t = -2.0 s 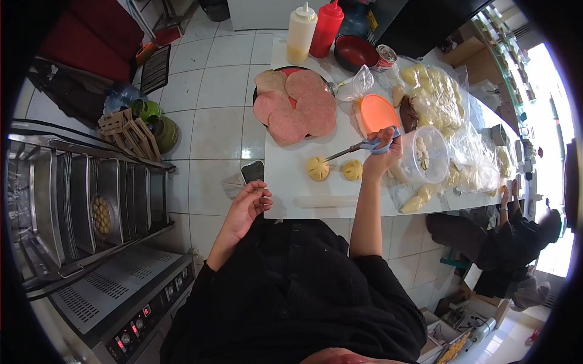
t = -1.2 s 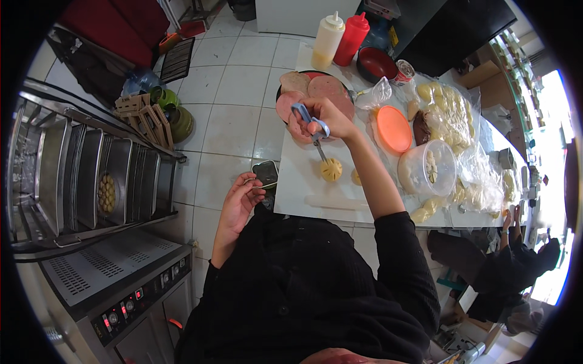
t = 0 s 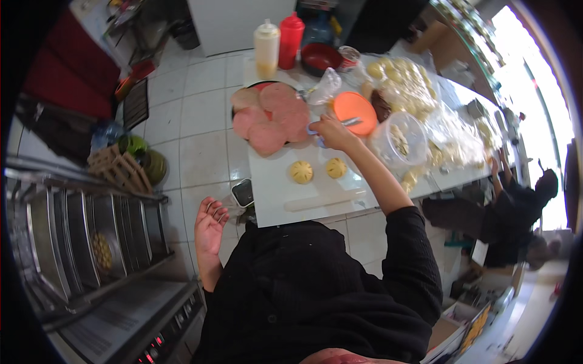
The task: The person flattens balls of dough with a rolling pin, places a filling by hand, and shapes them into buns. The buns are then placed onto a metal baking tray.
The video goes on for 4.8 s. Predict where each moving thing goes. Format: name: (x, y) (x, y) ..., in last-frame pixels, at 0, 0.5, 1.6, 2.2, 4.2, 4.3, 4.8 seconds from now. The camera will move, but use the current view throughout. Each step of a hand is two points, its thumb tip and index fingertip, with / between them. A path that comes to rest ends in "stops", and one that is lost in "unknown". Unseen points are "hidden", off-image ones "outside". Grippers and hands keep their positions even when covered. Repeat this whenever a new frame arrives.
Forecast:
piping bag of pale yellow filling: (412, 178) (412, 178) (329, 192) (255, 194) (219, 206) stops
left hand: (213, 215)/(210, 199) (222, 214)/(220, 191) (360, 220)/(367, 178) (287, 194)/(271, 181) (247, 195)/(233, 190) stops
right hand: (322, 137)/(314, 132) (336, 150)/(329, 137) (362, 213)/(374, 181) (341, 195)/(311, 189) (301, 188)/(305, 171) stops

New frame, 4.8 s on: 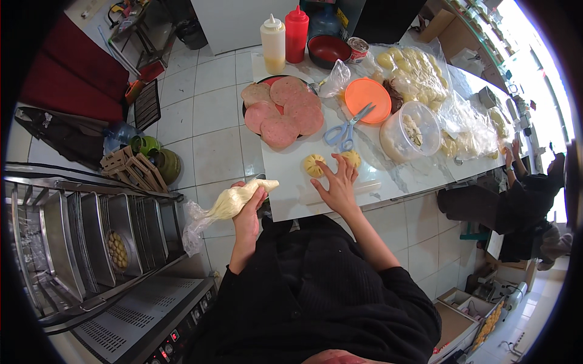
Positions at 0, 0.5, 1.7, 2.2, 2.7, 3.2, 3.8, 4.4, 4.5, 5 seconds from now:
piping bag of pale yellow filling: (233, 201) (233, 199) (234, 197) (232, 198) (227, 201) (293, 187) (406, 195) (404, 169) stops
left hand: (260, 189)/(245, 184) (261, 187)/(245, 181) (261, 187)/(246, 180) (259, 188)/(243, 180) (254, 191)/(238, 184) (300, 209)/(299, 184) (349, 140)/(353, 126) (347, 128)/(347, 116) (346, 126)/(346, 114) (254, 211)/(252, 207)
right hand: (315, 181)/(320, 165) (344, 165)/(342, 160) (348, 175)/(356, 161) (338, 173)/(335, 163) (319, 182)/(322, 166) (306, 216)/(317, 176) (402, 190)/(415, 192) (345, 177)/(345, 149) (339, 179)/(334, 154) (351, 161)/(346, 151)

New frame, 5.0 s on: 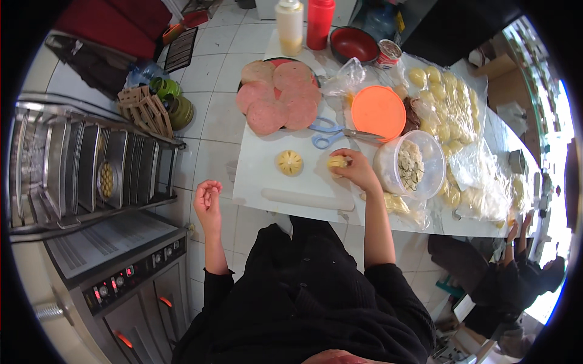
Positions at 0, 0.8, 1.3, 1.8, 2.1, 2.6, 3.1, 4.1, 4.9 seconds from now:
round scored dough bun: (338, 164) (293, 274) (346, 250) (340, 237) (320, 226) (276, 213) (277, 209) (269, 211) (269, 211)
round scored dough bun: (290, 163) (290, 163) (290, 163) (290, 163) (290, 163) (290, 163) (290, 163) (290, 163) (298, 149)
metal baking tray with buns: hidden (276, 238) (305, 197) (302, 224) (303, 237) stops
left hand: (214, 187)/(215, 183) (276, 265)/(301, 252) (302, 196)/(295, 200) (291, 259)/(293, 255) (286, 291)/(287, 287) (283, 296)/(285, 293) stops
right hand: (333, 171)/(333, 157) (297, 271)/(296, 256) (347, 252)/(346, 240) (343, 241)/(340, 231) (324, 227)/(321, 217) (280, 215)/(272, 206) (286, 210)/(273, 201) (282, 216)/(267, 203) (309, 149)/(295, 138)

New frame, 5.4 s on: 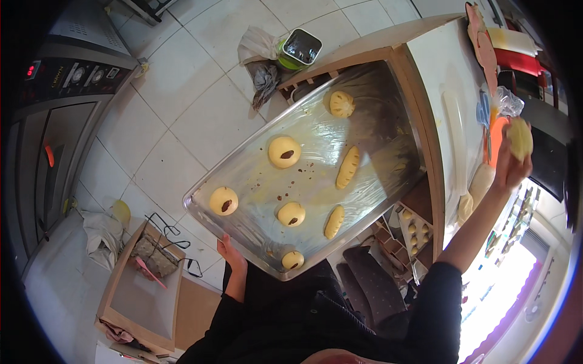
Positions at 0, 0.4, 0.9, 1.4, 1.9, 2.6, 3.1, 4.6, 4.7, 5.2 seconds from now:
round scored dough bun: (341, 104) (341, 104) (341, 104) (341, 104) (341, 104) (334, 111) (352, 96) hidden hidden hidden
round scored dough bun: (518, 139) (382, 152) (381, 79) (381, 81) (378, 82) (378, 82) hidden hidden hidden hidden
white rolling pin: (456, 141) (456, 141) (456, 141) (456, 141) (456, 141) (456, 141) (456, 141) (442, 150) (440, 143) (500, 108)
left hand: (223, 235)/(227, 231) (223, 235)/(226, 232) (223, 237)/(224, 233) (223, 238)/(225, 234) (221, 237)/(222, 235) (224, 238)/(226, 235) (230, 232)/(231, 225) (419, 129)/(433, 122) (419, 123)/(429, 118) (483, 110)/(472, 105)
right hand: (525, 158)/(521, 123) (404, 162)/(382, 129) (374, 86)/(382, 64) (372, 87)/(387, 70) (342, 117)/(351, 83) (334, 123)/(331, 99) (332, 195)/(336, 180) (502, 244)/(508, 236) (500, 247)/(506, 239) (507, 220)/(505, 218)

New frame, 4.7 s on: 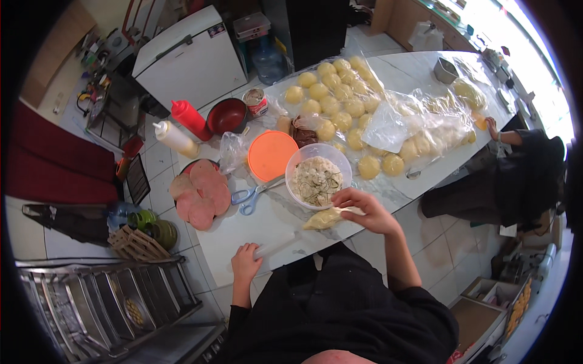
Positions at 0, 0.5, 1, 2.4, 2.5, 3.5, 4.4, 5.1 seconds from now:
white rolling pin: (269, 248) (229, 233) (229, 277) (179, 303) (180, 302) (243, 255) (239, 244) (249, 262)
yellow dough ball: (356, 63) (356, 63) (349, 71) (241, 254) (241, 254) (243, 252) (242, 244) (243, 244)
left hand: (259, 259)/(257, 249) (239, 231)/(239, 236) (240, 266)/(232, 267) (184, 296)/(189, 296) (185, 296)/(189, 296) (237, 259)/(218, 245) (221, 240)/(219, 238) (239, 272)/(229, 264)
right hand: (342, 215)/(337, 204) (385, 70)/(386, 67) (348, 74)/(342, 62) (253, 261)/(230, 251) (252, 259)/(230, 248) (256, 252)/(253, 227) (249, 232)/(254, 223) (270, 224)/(271, 210)

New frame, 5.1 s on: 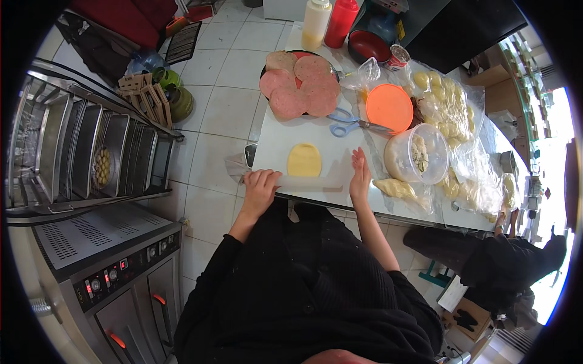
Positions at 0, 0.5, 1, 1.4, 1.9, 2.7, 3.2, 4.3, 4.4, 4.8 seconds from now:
white rolling pin: (301, 183) (195, 166) (185, 175) (189, 173) (192, 147) (236, 141) (225, 155) (313, 151) (324, 173) (333, 162)
yellow dough ball: (304, 161) (300, 165) (294, 149) (287, 151) stops
yellow dough ball: hidden hidden hidden hidden hidden (463, 112) (485, 117) (328, 168) (329, 167) (331, 164)
left hand: (277, 186)/(275, 172) (196, 188)/(183, 184) (189, 194)/(177, 191) (191, 193)/(180, 189) (198, 166)/(186, 160) (262, 155)/(254, 154) (258, 161)/(251, 158) (279, 163)/(279, 147) (299, 175)/(305, 159) (322, 154)/(323, 128)
right hand: (347, 160)/(350, 149) (310, 165)/(311, 157) (305, 158)/(301, 147) (297, 175)/(299, 145) (294, 158)/(308, 130) (464, 114)/(464, 106) (490, 123)/(490, 120) (340, 181)/(350, 155) (344, 184)/(349, 166) (348, 160)/(365, 139)

